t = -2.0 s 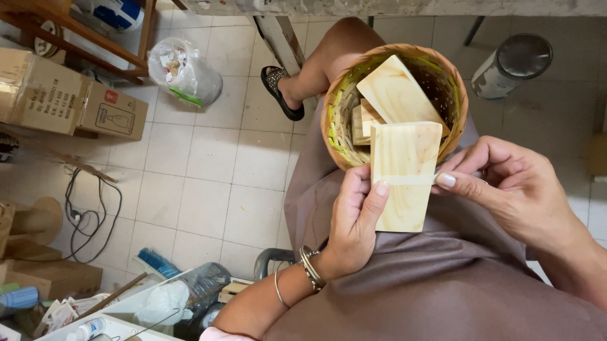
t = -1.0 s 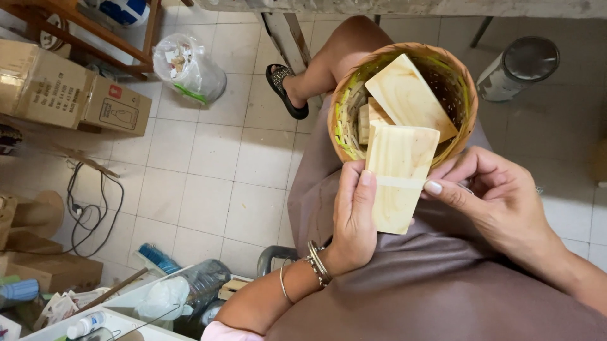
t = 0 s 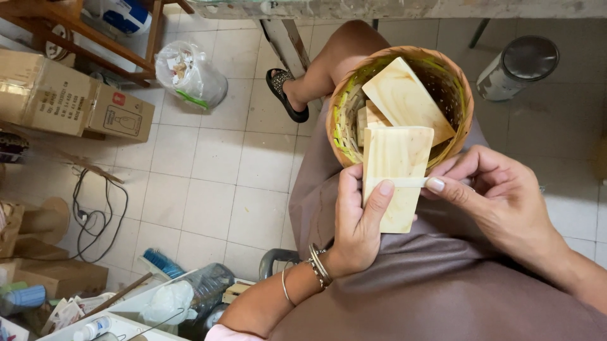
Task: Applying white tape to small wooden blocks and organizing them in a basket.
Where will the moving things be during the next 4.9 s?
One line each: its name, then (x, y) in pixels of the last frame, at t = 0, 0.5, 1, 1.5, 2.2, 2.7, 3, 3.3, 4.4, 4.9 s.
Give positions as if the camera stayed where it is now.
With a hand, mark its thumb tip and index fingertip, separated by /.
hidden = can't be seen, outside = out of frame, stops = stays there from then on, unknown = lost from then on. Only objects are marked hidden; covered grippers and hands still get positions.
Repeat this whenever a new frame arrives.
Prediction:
wooden block bundle with white tape band: (396, 178) (395, 180) (402, 185) (401, 190) (385, 187) (387, 189) (392, 189) (401, 184) (414, 184) (405, 174)
left hand: (384, 187)/(377, 166) (385, 188)/(379, 166) (390, 193)/(385, 167) (386, 197)/(390, 161) (369, 189)/(377, 159) (368, 190)/(381, 163) (376, 191)/(390, 167) (414, 214)/(388, 148) (396, 215)/(414, 171) (401, 221)/(412, 173)
right hand: (439, 190)/(446, 190) (439, 189)/(444, 191) (436, 192)/(442, 191) (438, 204)/(435, 201) (441, 202)/(424, 203) (433, 204)/(418, 206) (435, 206)/(421, 204) (437, 206)/(424, 203) (444, 220)/(436, 198) (437, 225)/(433, 206)

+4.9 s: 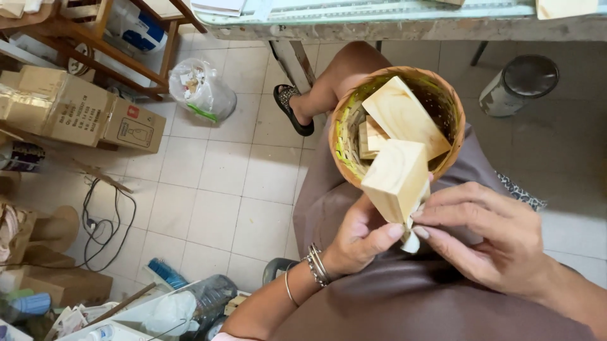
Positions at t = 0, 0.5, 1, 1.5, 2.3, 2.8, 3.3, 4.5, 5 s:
wooden block bundle with white tape band: (398, 188) (394, 178) (404, 206) (418, 191) (391, 180) (391, 181) (412, 200) (423, 197) (415, 228)
left hand: (395, 232)/(406, 187) (390, 221)/(397, 185) (375, 187)/(426, 191) (377, 191)/(404, 177) (362, 188)/(365, 167) (358, 189)/(364, 175) (377, 201)/(388, 187) (396, 216)/(396, 185) (391, 234)/(397, 209)
right hand: (428, 237)/(423, 218) (406, 261)/(411, 213) (464, 194)/(459, 125) (444, 190)/(438, 143) (443, 197)/(423, 194) (441, 203)/(424, 198) (449, 208)/(430, 199) (457, 218)/(441, 199) (451, 250)/(445, 244)

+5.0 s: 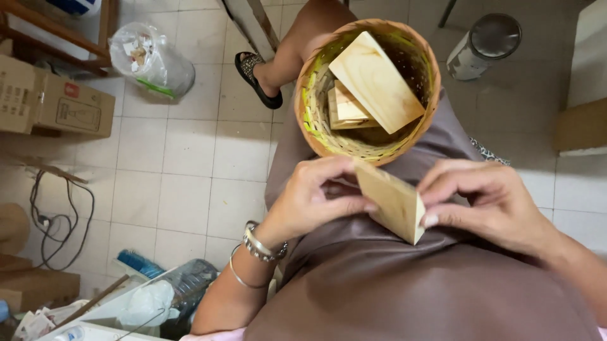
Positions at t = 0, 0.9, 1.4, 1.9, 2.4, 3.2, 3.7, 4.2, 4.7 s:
wooden block bundle with white tape band: (391, 201) (410, 170) (401, 164) (383, 184) (382, 178) (383, 191) (390, 183) stops
left hand: (366, 210)/(371, 183) (340, 188)/(333, 187) (362, 194)/(353, 165) (361, 191)/(363, 158) (356, 188)/(362, 161) (364, 192)/(372, 170) (365, 190)/(374, 169) (367, 187)/(376, 171) (365, 184)/(372, 168)
right hand: (428, 221)/(422, 215) (432, 190)/(431, 142) (428, 179)/(424, 135) (412, 177)/(421, 155) (417, 183)/(410, 181) (403, 192)/(400, 180) (410, 187)/(401, 187) (417, 199)/(409, 202) (434, 196)/(414, 190)

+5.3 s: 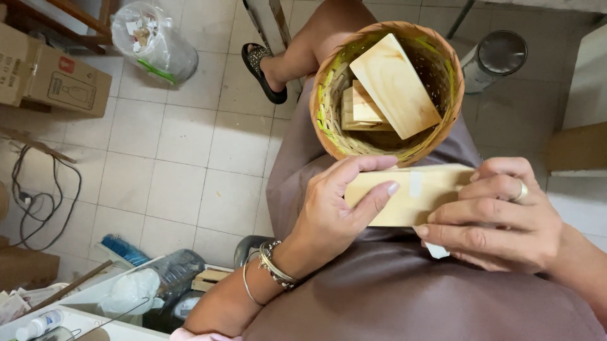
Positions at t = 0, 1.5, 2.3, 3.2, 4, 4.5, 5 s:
wooden block bundle with white tape band: (410, 195) (425, 209) (427, 214) (418, 217) (417, 217) (419, 219) (415, 185)
left hand: (389, 193)/(390, 164) (408, 213)/(403, 182) (411, 217)/(405, 186) (414, 211)/(417, 196) (413, 207)/(412, 200) (412, 206)/(409, 202) (415, 200)/(379, 133)
right hand: (430, 229)/(421, 226) (432, 205)/(423, 193) (437, 205)/(427, 191) (419, 237)/(413, 203) (419, 238)/(412, 207) (416, 227)/(410, 203) (428, 179)/(422, 171)

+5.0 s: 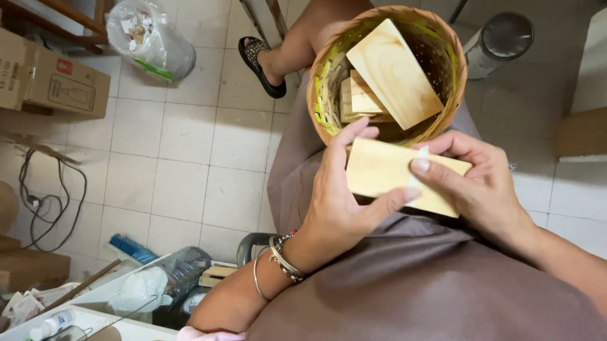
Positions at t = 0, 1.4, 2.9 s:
wooden block bundle with white tape band: (408, 177) (414, 148) outside
left hand: (406, 192)/(367, 125) (392, 188)/(391, 155) outside
right hand: (422, 170)/(416, 162) (467, 175)/(486, 124) outside

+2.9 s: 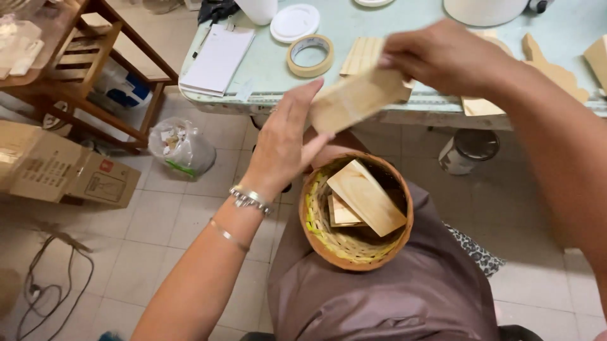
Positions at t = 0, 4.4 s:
wooden block bundle with white tape band: (358, 99) (304, 68)
round woven basket: (357, 212) (381, 196)
left hand: (327, 135)/(315, 78) (326, 207)/(324, 187)
right hand: (388, 57)/(392, 63) (407, 212)/(418, 115)

